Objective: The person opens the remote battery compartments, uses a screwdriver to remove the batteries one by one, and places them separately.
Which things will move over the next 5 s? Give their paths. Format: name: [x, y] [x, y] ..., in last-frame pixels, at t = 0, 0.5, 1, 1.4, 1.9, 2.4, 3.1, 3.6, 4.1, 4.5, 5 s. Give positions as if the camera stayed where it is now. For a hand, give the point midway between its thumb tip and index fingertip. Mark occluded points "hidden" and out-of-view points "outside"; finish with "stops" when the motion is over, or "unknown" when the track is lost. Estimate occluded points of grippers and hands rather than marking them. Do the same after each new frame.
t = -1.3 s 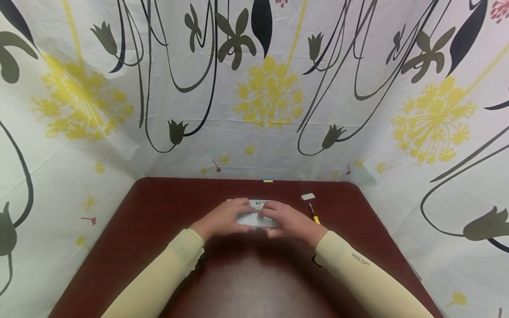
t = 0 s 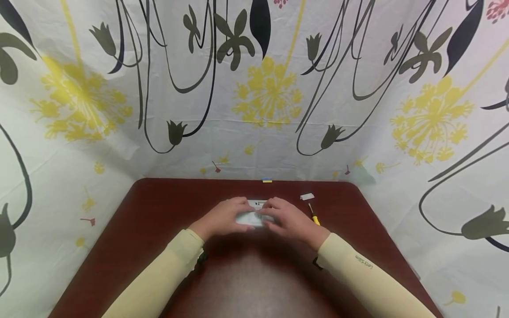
white battery cover: hidden hidden hidden hidden [266, 217] [271, 209] [303, 191] hidden hidden hidden [319, 194]
right hand: [264, 220] [263, 222] [264, 222] [264, 220] [265, 216] [272, 208] [303, 192] [315, 186] [320, 181] [323, 182] [322, 187]

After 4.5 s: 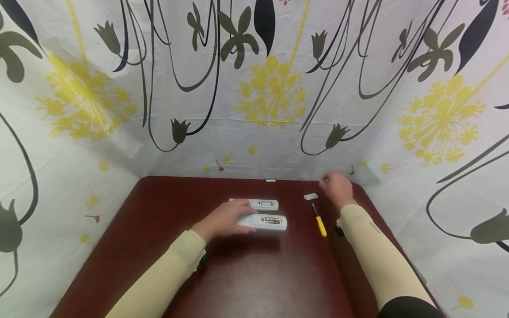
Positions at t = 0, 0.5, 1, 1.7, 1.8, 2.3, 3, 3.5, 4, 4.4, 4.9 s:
right hand: [328, 182] [326, 187] [325, 193] [325, 194] [325, 195] [318, 194] [290, 212] [277, 225] [276, 226] [273, 227] [271, 226]

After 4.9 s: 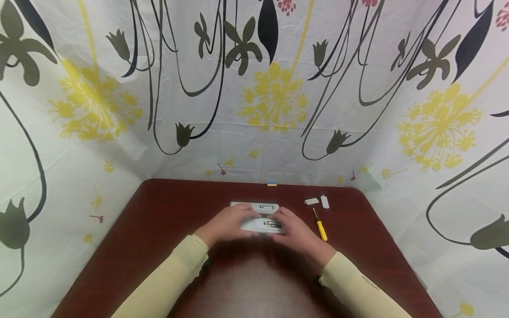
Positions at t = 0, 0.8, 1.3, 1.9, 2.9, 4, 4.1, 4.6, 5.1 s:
left hand: [265, 226] [260, 230] [257, 231] stops
right hand: [272, 229] [272, 231] [270, 232] [270, 232] [270, 233] [304, 216] [308, 215] [315, 217] [320, 218]

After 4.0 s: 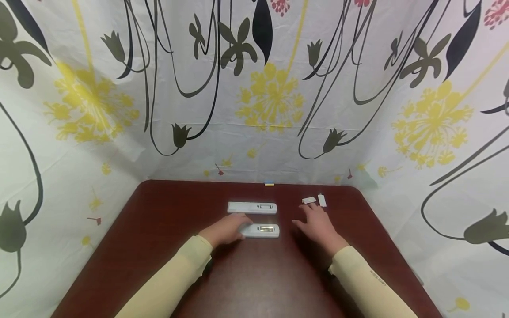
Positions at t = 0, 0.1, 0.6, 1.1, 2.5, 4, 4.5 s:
yellow-handled screwdriver: [316, 222] [316, 222] [316, 222] [316, 222] [314, 219] [306, 214] [296, 218]
right hand: [301, 214] [305, 214] [312, 216] [317, 216] [319, 226] [309, 216] [297, 220]

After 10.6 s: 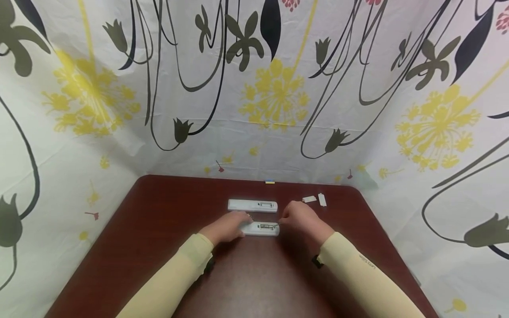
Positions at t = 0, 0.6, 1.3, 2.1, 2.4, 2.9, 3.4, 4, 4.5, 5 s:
yellow-handled screwdriver: [284, 221] [281, 220] [285, 222] [282, 209] [282, 211] [284, 212] [282, 214] [284, 217] [286, 217] [290, 216]
small cylindrical battery: [267, 227] [267, 227] [268, 226] [266, 214] stops
right hand: [290, 226] [280, 219] [288, 225] [283, 208] [282, 211] [285, 214] [283, 217] [286, 218] [288, 219] [294, 218]

